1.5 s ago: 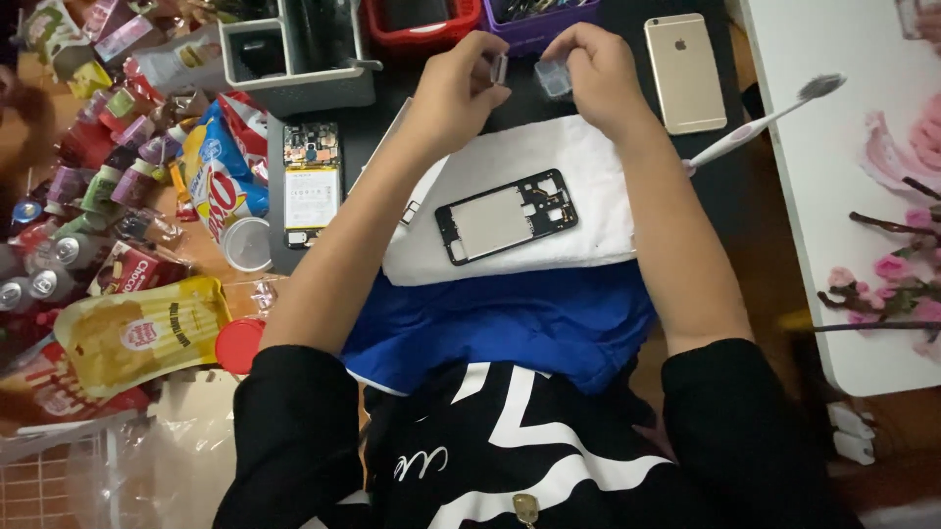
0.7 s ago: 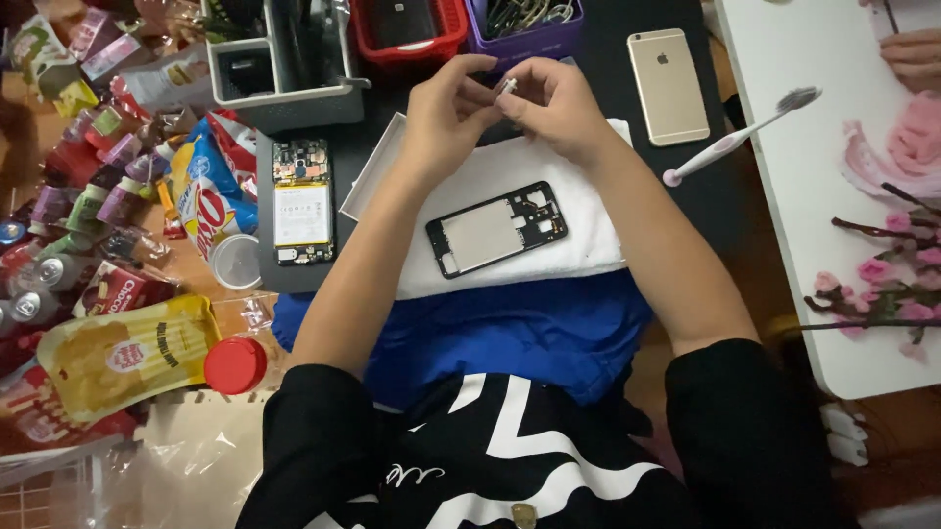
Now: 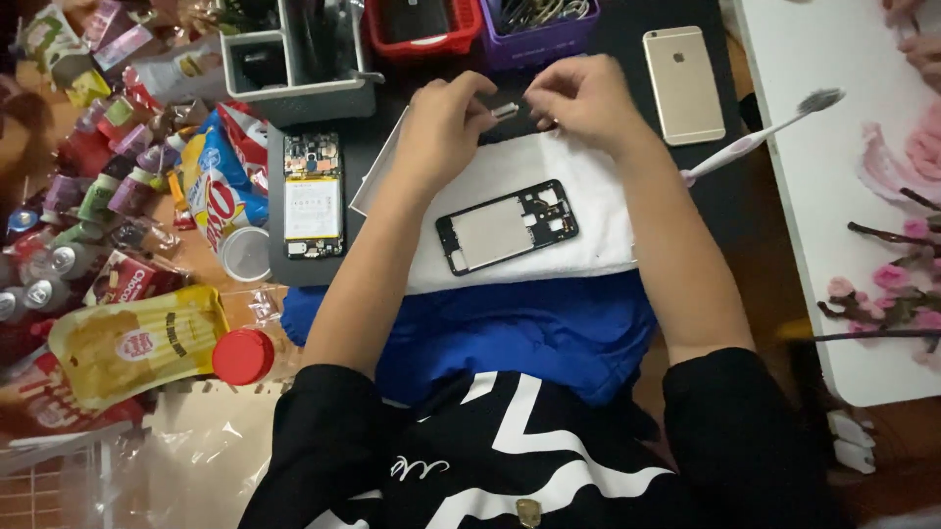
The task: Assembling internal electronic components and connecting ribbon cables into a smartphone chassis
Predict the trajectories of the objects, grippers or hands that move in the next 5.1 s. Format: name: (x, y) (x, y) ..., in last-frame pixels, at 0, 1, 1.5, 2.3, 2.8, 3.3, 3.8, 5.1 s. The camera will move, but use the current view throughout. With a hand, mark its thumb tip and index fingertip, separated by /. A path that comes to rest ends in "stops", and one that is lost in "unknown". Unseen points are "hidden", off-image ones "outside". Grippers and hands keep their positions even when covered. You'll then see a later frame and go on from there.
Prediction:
small silver cylindrical tool: (504, 112) (472, 88) (481, 74) (484, 73) (481, 83) (497, 96) (496, 91) (456, 88)
left hand: (488, 117)/(492, 94) (455, 86)/(456, 72) (456, 66)/(466, 63) (468, 67)/(482, 61) (469, 70)/(486, 68) (477, 75)/(482, 59) (484, 77)/(493, 72) (447, 92)/(443, 88)
right hand: (529, 96)/(526, 100) (538, 78)/(529, 61) (509, 108)/(497, 90) (500, 94)/(495, 80) (499, 95)/(491, 74) (490, 113)/(489, 73) (500, 93)/(496, 80) (504, 116)/(478, 105)

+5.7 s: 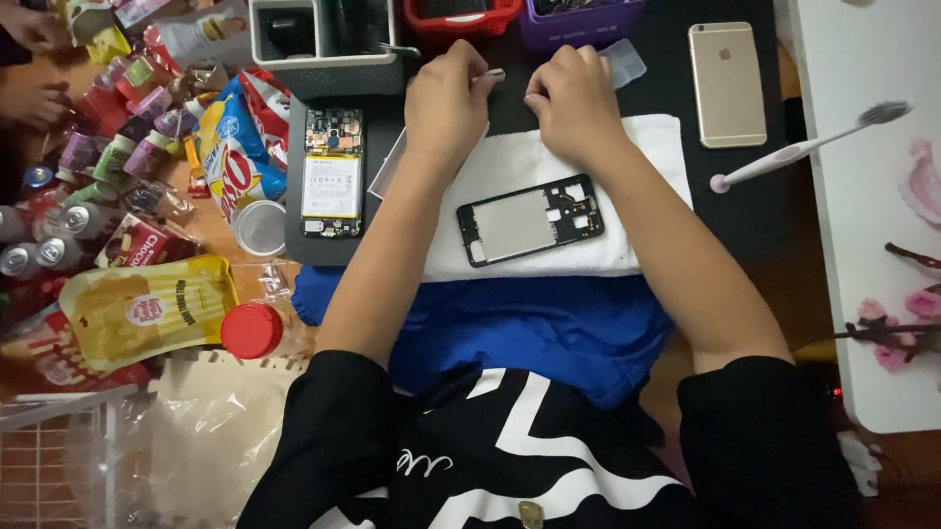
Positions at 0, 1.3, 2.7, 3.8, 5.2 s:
small silver cylindrical tool: (493, 76) (530, 90) hidden (513, 93) (515, 92)
clear plastic compartment box: (619, 65) (619, 65) (619, 65) (604, 77) (609, 72)
left hand: (486, 78)/(478, 75) (524, 97)/(516, 92) (527, 70)/(524, 80) (513, 90)/(496, 95) (501, 84)/(496, 83)
right hand: (529, 95)/(532, 103) (566, 63)/(566, 64) (532, 80)/(532, 76) (596, 59)/(597, 67) (627, 191)/(620, 189)

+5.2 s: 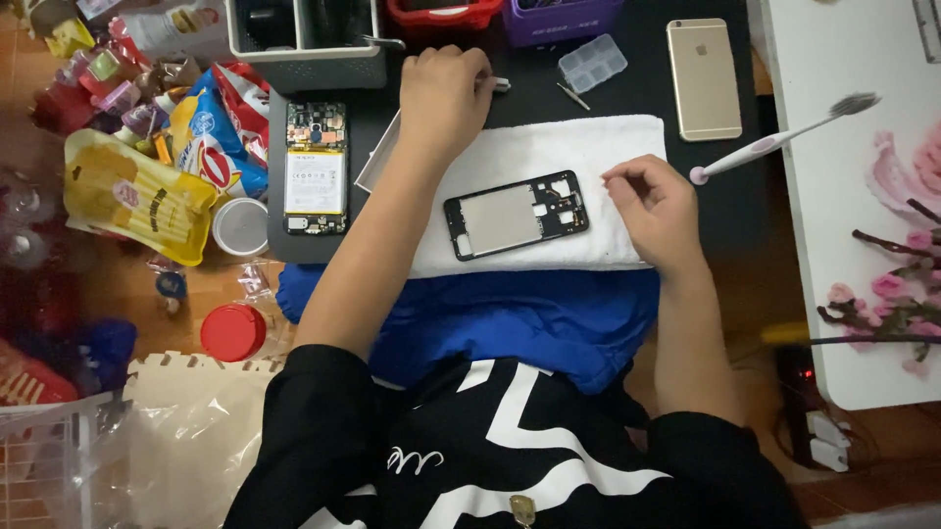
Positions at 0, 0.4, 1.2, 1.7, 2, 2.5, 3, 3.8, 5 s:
thin metal screwdriver bit: (572, 96) (574, 96) (575, 119) (567, 146) (582, 129) (600, 200) (589, 208) stops
left hand: (486, 76)/(481, 74) (499, 88)/(486, 75) (536, 231)/(520, 177) (527, 234)/(520, 182) stops
right hand: (613, 180)/(606, 179) (592, 108)/(589, 100) (590, 110)/(589, 111) (574, 153)/(571, 136) (592, 131)/(595, 128) (614, 180)/(609, 190) (603, 189)/(601, 204) stops

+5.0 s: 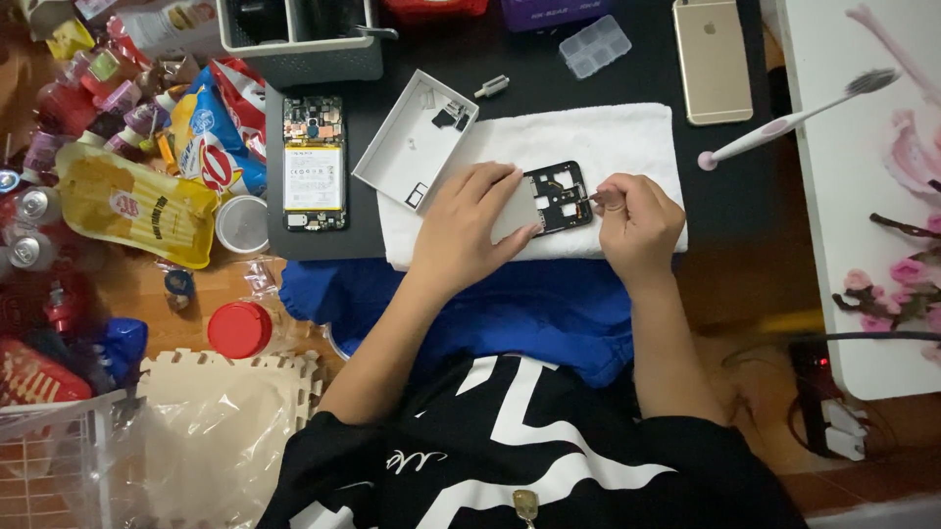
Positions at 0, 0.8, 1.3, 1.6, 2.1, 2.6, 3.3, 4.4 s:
right hand: (601, 180)/(602, 197) (594, 183)/(598, 197) (599, 181)/(602, 197) (597, 180)/(600, 196) (595, 181)/(598, 196) (586, 178)/(590, 175) (585, 181)/(593, 173) (589, 183)/(583, 171)

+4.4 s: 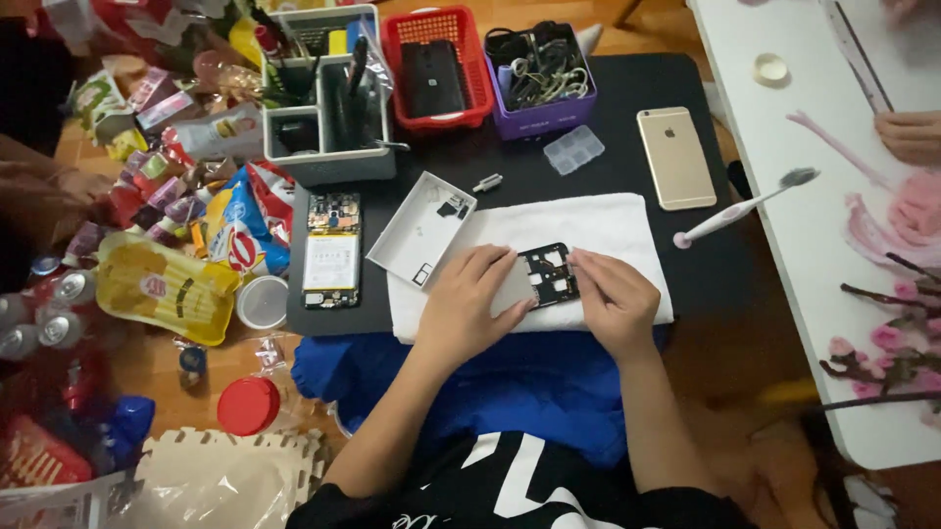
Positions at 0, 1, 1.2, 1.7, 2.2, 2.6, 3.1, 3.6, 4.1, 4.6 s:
thin metal screwdriver bit: (569, 263) (584, 267) (587, 268) (583, 272) (580, 271) (579, 272) hidden hidden hidden hidden
right hand: (576, 262)/(570, 252) (583, 260)/(587, 252) (591, 256)/(596, 251) (590, 256)/(593, 252) (584, 257)/(589, 254) (584, 258)/(587, 253) (578, 263)/(574, 258) (578, 262)/(576, 253) (590, 260)/(595, 250) (592, 253)/(591, 243)

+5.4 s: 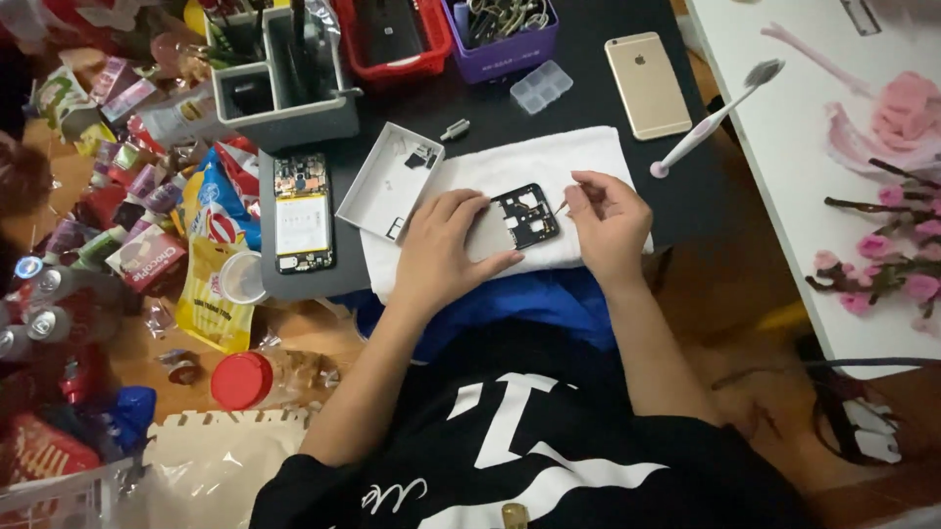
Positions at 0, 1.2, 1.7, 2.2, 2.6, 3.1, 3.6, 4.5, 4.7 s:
thin metal screwdriver bit: (562, 207) (555, 212) (566, 200) (578, 187) (588, 175) hidden hidden hidden hidden
left hand: (516, 257)/(486, 202) (514, 258)/(489, 203) (515, 259)/(487, 203) (513, 259)/(488, 203) (501, 245)/(484, 212) (392, 192)/(391, 184) (378, 187)/(392, 151) (513, 213)/(520, 213) (520, 220)/(541, 209)
right hand: (571, 188)/(573, 175) (559, 194)/(560, 184) (548, 203)/(548, 191) (549, 202)/(552, 194) (606, 145)/(592, 174) (563, 149)/(559, 178) (552, 106)/(551, 75) (553, 107)/(542, 99) (550, 105)/(541, 98)

